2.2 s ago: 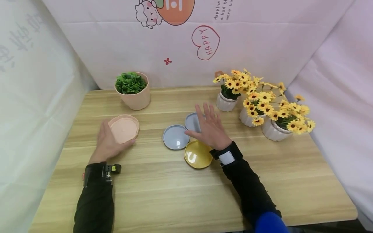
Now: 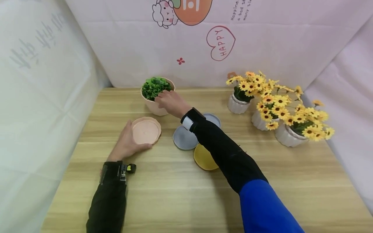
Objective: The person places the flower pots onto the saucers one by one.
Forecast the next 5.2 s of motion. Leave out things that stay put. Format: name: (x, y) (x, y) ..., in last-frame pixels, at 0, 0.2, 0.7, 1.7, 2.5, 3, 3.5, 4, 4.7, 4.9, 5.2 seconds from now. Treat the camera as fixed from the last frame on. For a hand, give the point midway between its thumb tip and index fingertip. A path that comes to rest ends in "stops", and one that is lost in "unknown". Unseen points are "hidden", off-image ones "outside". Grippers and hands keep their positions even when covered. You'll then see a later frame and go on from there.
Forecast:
pink pot with green plant: (158, 96) (161, 98) (172, 104) (146, 116) (143, 125) (145, 124) (144, 121) (143, 110) (141, 97) (140, 95) (140, 93)
pink saucer: (146, 131) (147, 131) (149, 132) (152, 139) (150, 145) (152, 144) (151, 140) (149, 129) (146, 117) (146, 114) (146, 113)
left hand: (144, 132) (145, 132) (148, 133) (154, 131) (144, 127) (142, 126) (141, 122) (140, 111) (137, 97) stops
right hand: (161, 105) (164, 107) (175, 115) (154, 127) (152, 133) (157, 120) (152, 116) (149, 106) (149, 93) (149, 91) (150, 90)

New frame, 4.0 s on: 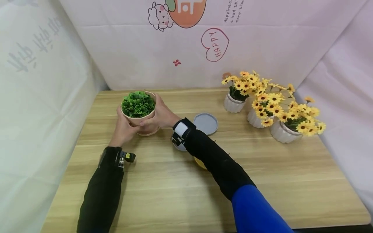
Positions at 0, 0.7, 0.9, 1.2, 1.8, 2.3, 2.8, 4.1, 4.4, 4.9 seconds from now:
pink pot with green plant: (140, 111) (138, 99) (137, 97) stops
pink saucer: (147, 131) (144, 119) (143, 116) stops
gray saucer: (181, 144) (181, 144) (181, 144) (181, 144) (181, 144) (181, 144) (181, 144) (211, 136) (213, 134) (210, 135)
left hand: (138, 113) (135, 99) (134, 98) (134, 97) (141, 115) (175, 136) (185, 136) stops
right hand: (147, 107) (147, 95) (146, 93) (147, 91) (171, 89) (224, 102) (243, 101) (241, 96) (240, 98) (236, 101)

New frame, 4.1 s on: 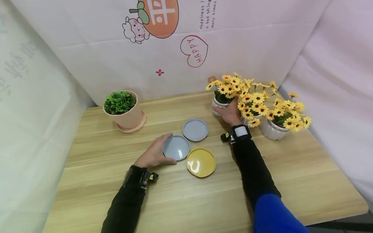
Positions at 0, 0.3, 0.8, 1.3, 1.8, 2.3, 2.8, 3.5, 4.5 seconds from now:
small white pot with yellow flowers: (223, 96) (222, 99) (219, 103) (218, 109) (218, 118) (214, 124) (205, 126) (196, 126) (171, 133)
gray saucer: (176, 148) (175, 147) (174, 147) (174, 146) (173, 146) (173, 146) (172, 146) (172, 146) (169, 154)
gray saucer: (195, 130) (195, 130) (195, 130) (195, 130) (195, 130) (190, 128) (183, 125) (175, 122) (175, 126)
right hand: (227, 98) (226, 100) (222, 104) (222, 109) (217, 119) (212, 127) (202, 130) (193, 128) (170, 138)

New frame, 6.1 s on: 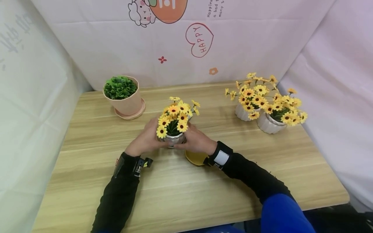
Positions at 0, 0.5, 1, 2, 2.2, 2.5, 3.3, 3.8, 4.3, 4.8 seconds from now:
small white pot with yellow flowers: (174, 127) (173, 126) (167, 123) (152, 117) (150, 116) (147, 114) (143, 108) (141, 106) (142, 105) (144, 104)
gray saucer: (173, 146) (173, 146) (168, 143) (155, 137) (153, 136) (151, 134) (146, 128) (145, 126) (144, 124) (147, 121)
left hand: (172, 128) (179, 131) (173, 128) (158, 121) (155, 120) (152, 118) (147, 115) (146, 112) (150, 111) (153, 125)
right hand: (175, 133) (174, 133) (170, 131) (160, 129) (160, 129) (158, 128) (152, 120) (151, 116) (153, 108) (182, 109)

